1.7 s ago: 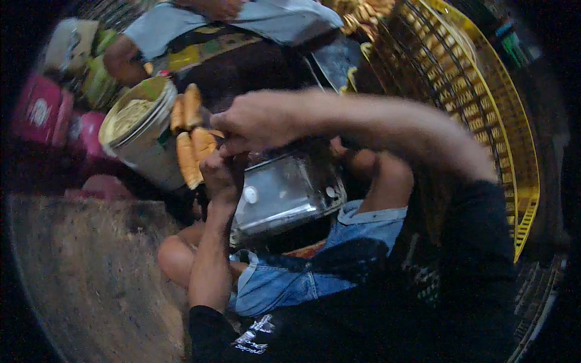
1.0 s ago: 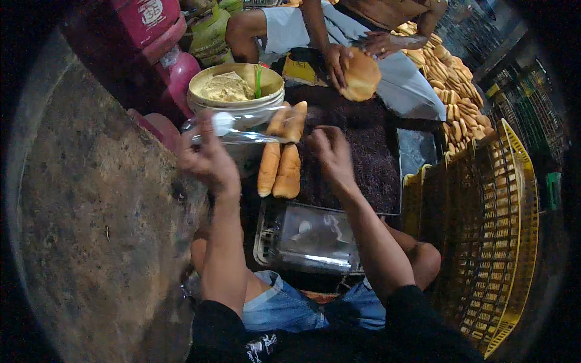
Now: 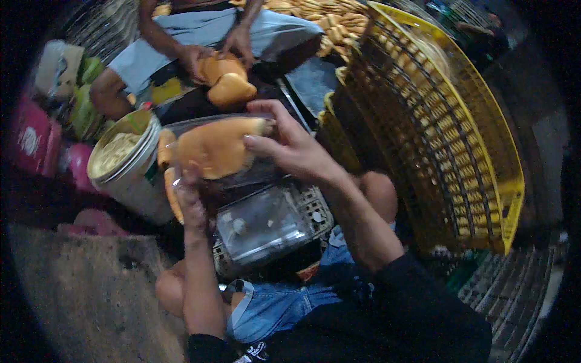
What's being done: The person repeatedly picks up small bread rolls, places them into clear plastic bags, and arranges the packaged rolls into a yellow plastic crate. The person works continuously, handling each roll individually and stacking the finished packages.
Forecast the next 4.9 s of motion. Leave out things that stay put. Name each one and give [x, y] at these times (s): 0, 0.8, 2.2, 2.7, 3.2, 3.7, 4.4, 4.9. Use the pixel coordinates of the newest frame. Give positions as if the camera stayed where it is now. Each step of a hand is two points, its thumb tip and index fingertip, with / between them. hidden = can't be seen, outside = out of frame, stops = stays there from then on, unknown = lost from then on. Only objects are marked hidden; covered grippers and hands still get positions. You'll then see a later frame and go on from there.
golden filled bread roll: [221, 145] [466, 34] hidden hidden hidden hidden hidden hidden
golden filled bread roll: [193, 189] [193, 189] [193, 189] [193, 189] [193, 189] [233, 155] [220, 150] [225, 151]
clear plastic bag: [218, 152] [464, 33] hidden hidden hidden hidden hidden hidden
clear plastic bag: hidden [265, 226] [262, 127] [205, 174] [147, 168] [162, 170] [205, 150] [206, 151]
left hand: [173, 167]/[182, 148] [274, 221]/[256, 224] [241, 159]/[262, 165] [177, 179]/[170, 169] [97, 194]/[108, 171] [112, 192]/[124, 175] [171, 177]/[174, 157] [221, 172]/[210, 157]
right hand: [250, 139]/[253, 108] [456, 23]/[458, 10] [305, 142]/[295, 140] [296, 153]/[299, 140] [211, 210]/[221, 174] [253, 150]/[252, 141] [245, 149]/[254, 118] [249, 148]/[260, 125]

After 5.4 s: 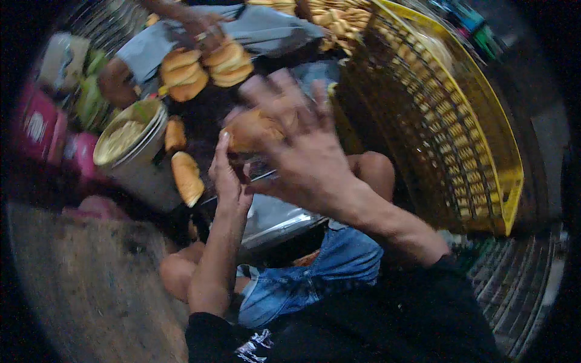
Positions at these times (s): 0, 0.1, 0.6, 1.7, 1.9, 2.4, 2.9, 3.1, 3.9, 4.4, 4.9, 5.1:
golden filled bread roll: [257, 131] [276, 116] [451, 51] hidden hidden hidden hidden hidden hidden hidden hidden hidden
golden filled bread roll: [174, 133] [174, 133] [174, 133] [174, 135] [194, 123] [272, 126] [205, 140] [213, 128] hidden hidden hidden hidden
golden filled bread roll: [187, 178] [187, 178] [187, 178] [187, 178] [187, 178] [187, 178] [187, 178] [187, 178] [187, 178] [187, 178] [215, 154] [274, 141]
clear plastic bag: [257, 129] [275, 117] [450, 51] hidden hidden hidden hidden hidden hidden hidden hidden hidden
clear plastic bag: hidden hidden [264, 210] [120, 192] [125, 181] [200, 143] [204, 143] [203, 130] hidden hidden hidden hidden
clear plastic bag: hidden hidden hidden hidden [264, 211] [264, 211] [264, 211] [264, 211] [258, 151] [212, 155] [158, 168] [182, 150]
left hand: [216, 138]/[231, 132] [231, 130]/[248, 127] [283, 221]/[266, 225] [80, 201]/[84, 202] [86, 211]/[95, 194] [143, 156]/[146, 149] [182, 148]/[191, 142] [197, 141]/[208, 131] [285, 180]/[279, 189] [151, 158]/[155, 162] [104, 192]/[114, 180] [123, 169]/[133, 157]
right hand: [258, 159]/[239, 121] [280, 135]/[259, 105] [443, 18]/[444, 10] [167, 148]/[182, 135] [199, 132]/[211, 125] [296, 107]/[288, 91] [222, 150]/[219, 112] [231, 143]/[225, 101] [292, 166]/[296, 154] [238, 153]/[235, 164] [223, 158]/[231, 146] [300, 126]/[299, 110]

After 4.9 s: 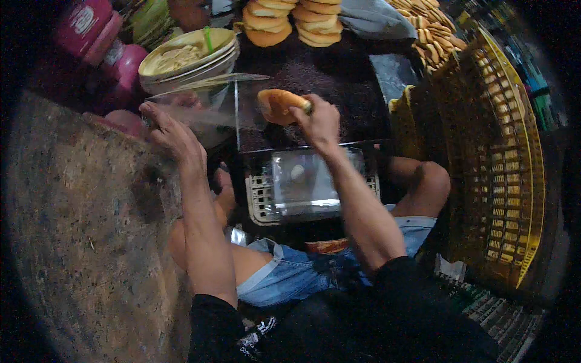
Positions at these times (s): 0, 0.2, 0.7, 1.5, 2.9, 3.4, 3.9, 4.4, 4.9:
golden filled bread roll: [282, 106] [362, 117] [390, 106] [386, 110] hidden hidden hidden hidden hidden
clear plastic bag: [207, 102] [240, 91] [262, 83] [312, 89] hidden hidden hidden hidden hidden
clear plastic bag: [305, 181] [305, 181] [305, 181] [305, 181] [315, 179] [330, 102] [194, 75] [180, 83] [165, 84]
left hand: [144, 103]/[158, 95] [179, 83]/[191, 77] [197, 75]/[210, 51] [238, 104]/[241, 88] [333, 184]/[311, 191] [276, 92]/[294, 100] [151, 83]/[170, 73] [146, 104]/[165, 98] [138, 115]/[149, 118]
right hand: [290, 113]/[301, 105] [392, 113]/[389, 97] [428, 106]/[415, 90] [426, 113]/[411, 91] [501, 140]/[505, 125] [375, 117]/[362, 123] [320, 130]/[323, 130] [287, 122]/[297, 123] [271, 134]/[264, 126]

